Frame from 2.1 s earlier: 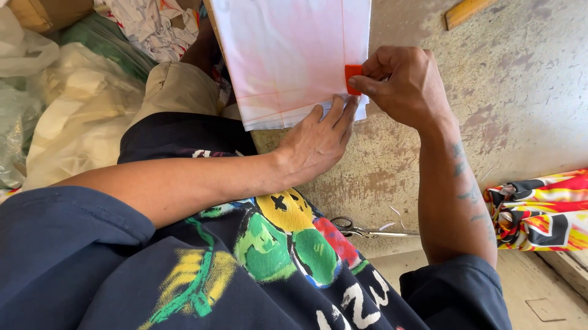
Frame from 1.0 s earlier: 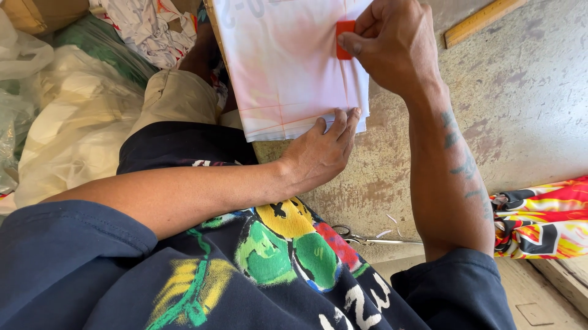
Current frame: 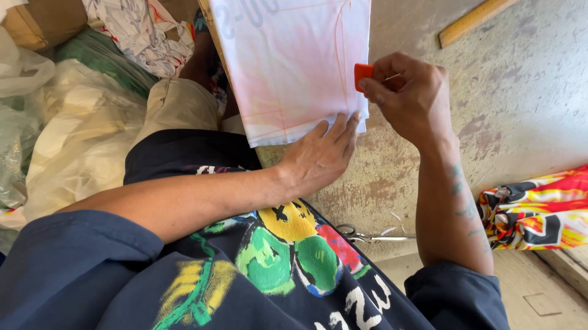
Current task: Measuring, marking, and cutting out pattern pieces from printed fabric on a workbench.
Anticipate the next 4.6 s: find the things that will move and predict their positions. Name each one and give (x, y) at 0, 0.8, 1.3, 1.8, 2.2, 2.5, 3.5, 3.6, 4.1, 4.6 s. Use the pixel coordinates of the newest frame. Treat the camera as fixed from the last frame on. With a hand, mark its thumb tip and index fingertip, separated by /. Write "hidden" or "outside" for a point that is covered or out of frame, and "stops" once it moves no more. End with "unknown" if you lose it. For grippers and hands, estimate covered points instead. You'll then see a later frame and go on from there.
orange tailor's chalk: (364, 77) (345, 52) (354, 8) (446, 47) stops
large metal scissors: (367, 238) (367, 238) (367, 238) (367, 238) (398, 247) (394, 242) (204, 146) (206, 144) (200, 142) (198, 133)
pale pink folded fabric panel: (294, 62) (294, 62) (294, 62) (294, 62) (294, 62) (294, 62) outside outside outside outside
left hand: (341, 148)/(354, 129) (344, 141)/(358, 122) (343, 142)/(356, 121) (352, 141)/(366, 124) (336, 129)/(347, 126) (325, 94)/(347, 106) (285, 71)/(331, 66) (284, 72)/(331, 65) (291, 83)/(334, 71) (296, 88)/(338, 75)
right hand: (364, 83)/(370, 82) (348, 56)/(356, 62) outside/(364, 6) (453, 59)/(448, 71) (337, 222)/(359, 228) (343, 224)/(360, 238) (138, 150)/(197, 158) (142, 151)/(199, 157) (148, 149)/(202, 152) (150, 128)/(203, 148)

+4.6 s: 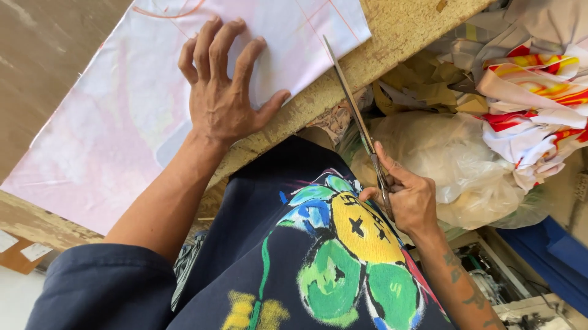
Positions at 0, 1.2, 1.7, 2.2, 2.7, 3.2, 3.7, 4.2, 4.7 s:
large metal scissors: (367, 145) (305, 136) (283, 120) (286, 109) (381, 138) (398, 73) (381, 67) (381, 67) (354, 28)
pale pink folded fabric panel: (156, 105) (189, 50) (203, 29) (205, 30) (161, 68) (153, 110) (184, 102) (185, 104) (180, 103)
left hand: (289, 88)/(258, 42) (251, 71)/(248, 29) (244, 79)/(247, 25) (242, 82)/(247, 26) (286, 100)/(291, 60) (297, 70)/(277, 47) (307, 71)/(277, 45) (305, 74)/(275, 47) (309, 75)/(281, 48)
right hand: (360, 190)/(379, 147) (269, 170)/(312, 140) (235, 149)/(282, 125) (254, 130)/(282, 109) (357, 195)/(387, 148) (415, 140)/(415, 78) (394, 132)/(394, 70) (385, 130)/(391, 73) (369, 103)/(373, 45)

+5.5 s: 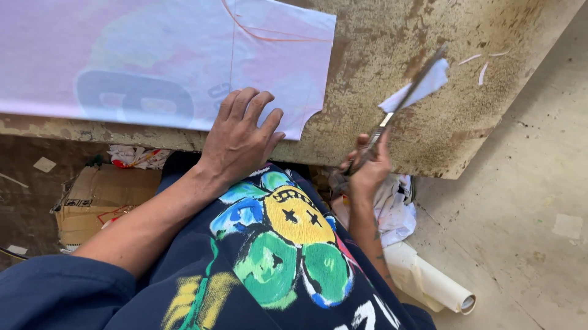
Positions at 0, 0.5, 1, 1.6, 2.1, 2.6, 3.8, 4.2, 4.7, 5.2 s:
large metal scissors: (386, 119) (424, 116) (413, 60) (410, 53) (404, 54) (393, 52) (361, 83) (344, 96) (324, 114) (301, 121)
pale pink folded fabric panel: (156, 60) (215, 92) (262, 99) (266, 98) (262, 97) (257, 95) (199, 92) (152, 88) (111, 74) (83, 46)
straight white fabric strip: (415, 87) (428, 101) stops
left hand: (283, 134)/(278, 115) (278, 146)/(270, 128) (317, 123)/(313, 103) (320, 123)/(313, 101) (323, 123)/(314, 100) (321, 122)/(314, 99) (321, 135)/(308, 107) (311, 137)/(301, 107) (278, 133)/(274, 104) (244, 122)/(241, 98)
right hand: (386, 138)/(378, 131) (446, 159)/(437, 114) (462, 93)/(431, 53) (455, 81)/(421, 48) (450, 87)/(417, 43) (436, 86)/(406, 47) (389, 130)/(376, 76) (369, 146)/(360, 94) (335, 167)/(337, 117) (300, 176)/(314, 129)

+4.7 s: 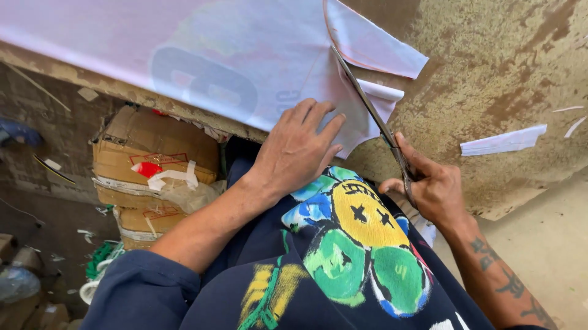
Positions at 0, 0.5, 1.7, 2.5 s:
large metal scissors: (387, 136) (362, 135) (322, 111) (488, 144)
pale pink folded fabric panel: (193, 55) (177, 29) (159, 0) (132, 4)
left hand: (338, 148)/(343, 120) (309, 132)/(314, 108) (276, 120)/(287, 91) (14, 22)/outside
right hand: (381, 192)/(400, 142) (345, 191)/(372, 148) (287, 167)/(330, 131) (444, 143)/(501, 139)

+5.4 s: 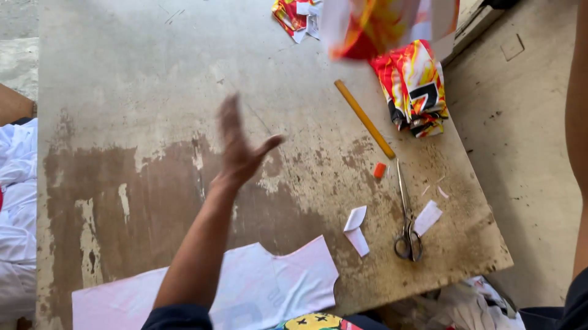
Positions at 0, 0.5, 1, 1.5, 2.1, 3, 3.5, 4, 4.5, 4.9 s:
red and yellow marbled fabric piece: hidden (326, 180) (222, 212) (193, 285) (254, 222) (186, 265) outside (207, 281) outside (173, 312)
left hand: (281, 138)/(231, 96) (234, 137)/(229, 140) (205, 204)/(196, 195) (212, 213)/(176, 193) (98, 275)/(36, 295) (222, 267)/(216, 240) (193, 306)/(187, 299) (124, 281)/(125, 264) (159, 275)/(168, 258) (72, 324)/(80, 300)

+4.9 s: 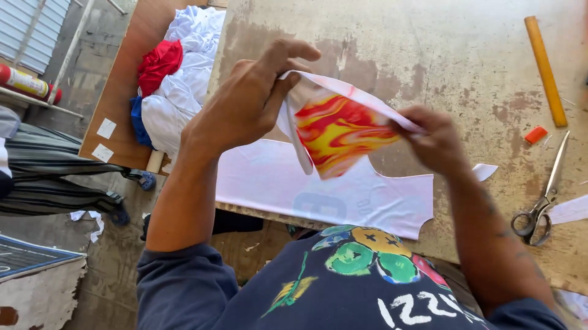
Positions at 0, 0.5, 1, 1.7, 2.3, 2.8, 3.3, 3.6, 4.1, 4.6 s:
wooden ruler: (546, 72) (546, 72) (546, 72) (546, 72) (547, 130) (504, 105) (457, 79) (441, 74) (443, 71) (441, 69)
red and yellow marbled fabric piece: (340, 124) (459, 94) (452, 133) (392, 117) (388, 102) stops
left hand: (301, 77)/(313, 59) (347, 63)/(335, 42) (338, 100)/(336, 70) (351, 86)/(346, 67) (373, 130)/(371, 99) (395, 133)/(395, 114) (399, 122)/(400, 99) (401, 119)/(402, 94) (404, 114)/(401, 91) (409, 116)/(404, 90)
right hand: (393, 127)/(392, 119) (585, 66)/outside (582, 141)/outside (442, 99)/(459, 88) (556, 102)/(558, 93) (535, 111)/(533, 116) (472, 95)/(471, 92) (452, 103)/(456, 80) (455, 103)/(459, 92) (457, 100)/(463, 89)

